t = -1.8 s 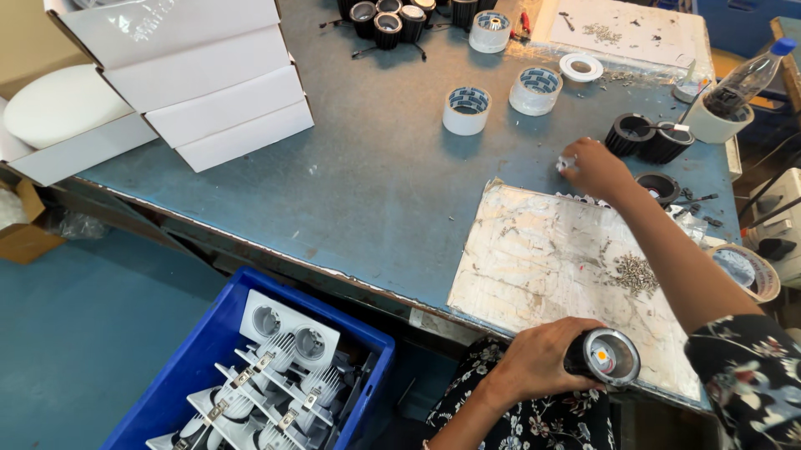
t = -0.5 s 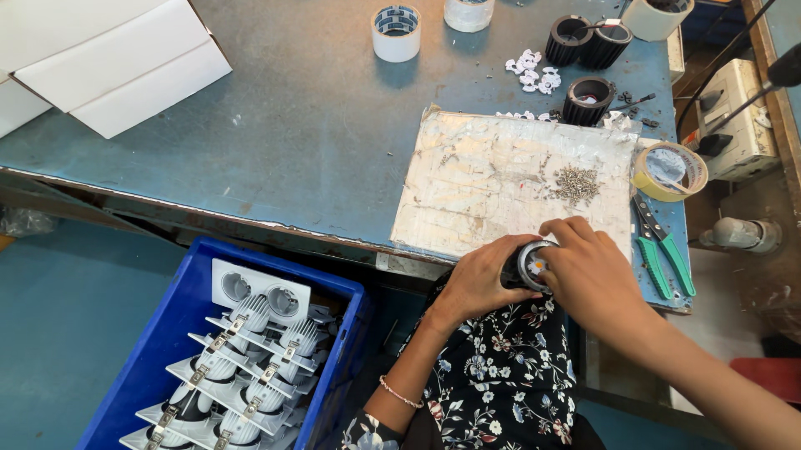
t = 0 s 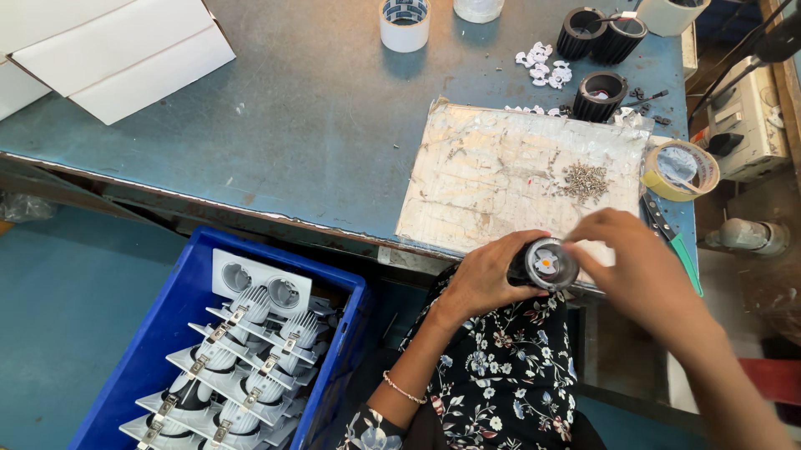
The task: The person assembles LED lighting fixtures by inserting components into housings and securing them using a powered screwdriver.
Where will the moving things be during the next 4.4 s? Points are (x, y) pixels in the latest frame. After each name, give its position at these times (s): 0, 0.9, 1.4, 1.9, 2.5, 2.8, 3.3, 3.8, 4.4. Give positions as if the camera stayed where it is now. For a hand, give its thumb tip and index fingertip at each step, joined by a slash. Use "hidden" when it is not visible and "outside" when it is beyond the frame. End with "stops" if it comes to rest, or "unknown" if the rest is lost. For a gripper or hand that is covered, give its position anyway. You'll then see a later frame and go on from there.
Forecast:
small white plastic LED holder: (546, 261) (549, 272) (545, 280) (549, 276) (546, 275) (549, 270) (554, 269) (551, 266) (539, 263)
left hand: (547, 298)/(544, 237) (540, 305)/(544, 269) (535, 311)/(551, 275) (536, 309)/(549, 277) (535, 304)/(546, 265) (542, 300)/(551, 258) (547, 303)/(560, 268) (546, 296)/(548, 247) (537, 291)/(536, 243)
right hand: (573, 256)/(575, 244) (582, 235)/(581, 233) (579, 239)/(578, 239) (585, 239)/(584, 239) (581, 236)/(582, 236) (585, 231)/(587, 229) (592, 229)/(593, 227) (591, 244)/(587, 237) (542, 274)/(548, 258)

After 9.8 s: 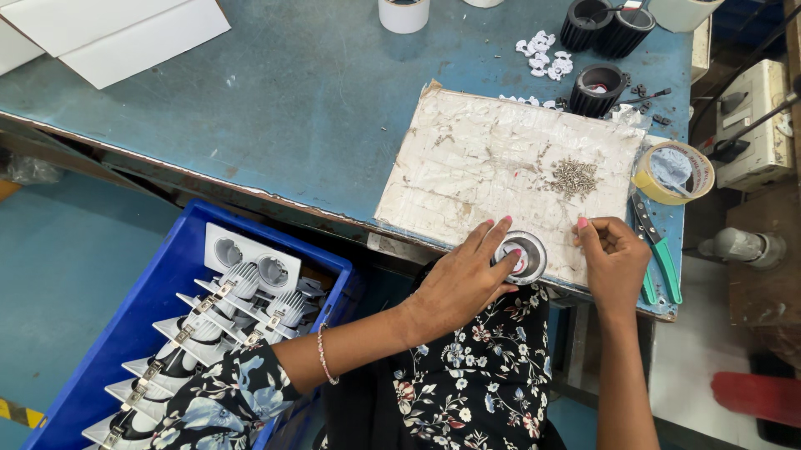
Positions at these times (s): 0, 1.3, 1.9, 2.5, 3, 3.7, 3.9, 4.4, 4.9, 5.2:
tiny silver screw: hidden hidden hidden hidden hidden hidden (698, 143) (715, 147) (694, 143) (677, 145)
left hand: (513, 292)/(514, 252) (494, 282)/(504, 263) (506, 299)/(506, 270) stops
right hand: (583, 221)/(580, 228) (584, 224)/(582, 227) (558, 160)/(555, 150) (525, 169)/(524, 157) (461, 129)/(460, 126) (654, 152)/(650, 150) (691, 149)/(695, 147) (715, 155)/(726, 151) (691, 150)/(709, 149) (744, 116)/outside

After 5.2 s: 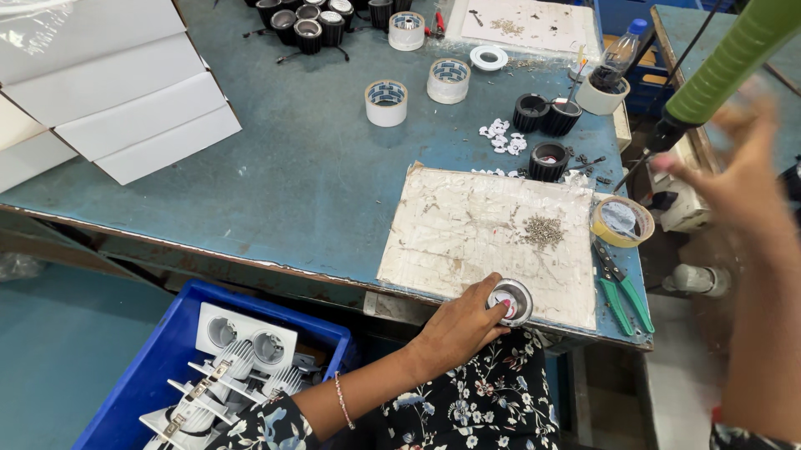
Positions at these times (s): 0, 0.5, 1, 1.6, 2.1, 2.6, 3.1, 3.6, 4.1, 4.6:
black ribbed LED housing: (509, 302) (510, 302) (512, 299) (512, 300) (513, 301) (512, 300) (518, 253) stops
small white plastic LED holder: (503, 304) (503, 305) (504, 300) (503, 301) (504, 301) (503, 302) (507, 276) (511, 251) stops
green electric screwdriver: (723, 72) (657, 150) (566, 230) (545, 228) (500, 213) (554, 223) (686, 287) (686, 299) (678, 307) (678, 295)
tiny silver screw: (615, 191) (593, 236) hidden hidden hidden hidden hidden hidden hidden hidden
left hand: (506, 334)/(502, 306) (503, 331)/(500, 307) (493, 323)/(502, 303) (493, 323)/(501, 306) (494, 327)/(503, 304) (494, 325)/(503, 306) (515, 281)/(507, 269) (460, 244)/(466, 232) (417, 206)/(418, 202) (425, 198)/(424, 198)
right hand: (653, 168)/(714, 107) (707, 80)/(682, 92) (673, 233)/(631, 231) (669, 240)/(620, 238) (622, 222)/(596, 224) (651, 220)/(622, 223) (719, 272)/(719, 284) (705, 280)/(708, 297) (722, 267)/(723, 294) (737, 261)/(712, 274)

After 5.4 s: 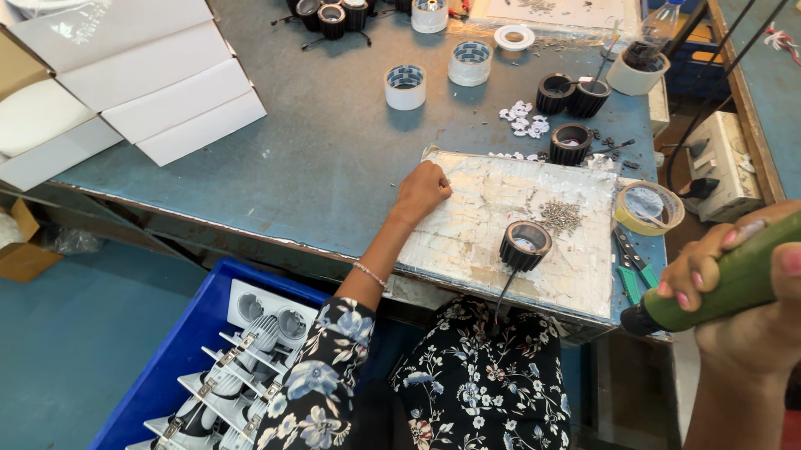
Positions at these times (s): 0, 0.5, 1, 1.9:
green electric screwdriver: (720, 285) (726, 262) (703, 256) (697, 255)
left hand: (446, 189)/(443, 188) (503, 275)/(504, 277) (521, 303)/(517, 298) (526, 310)/(524, 304)
right hand: (792, 265)/(734, 266) outside/(768, 226) outside/(723, 220) outside/(703, 236)

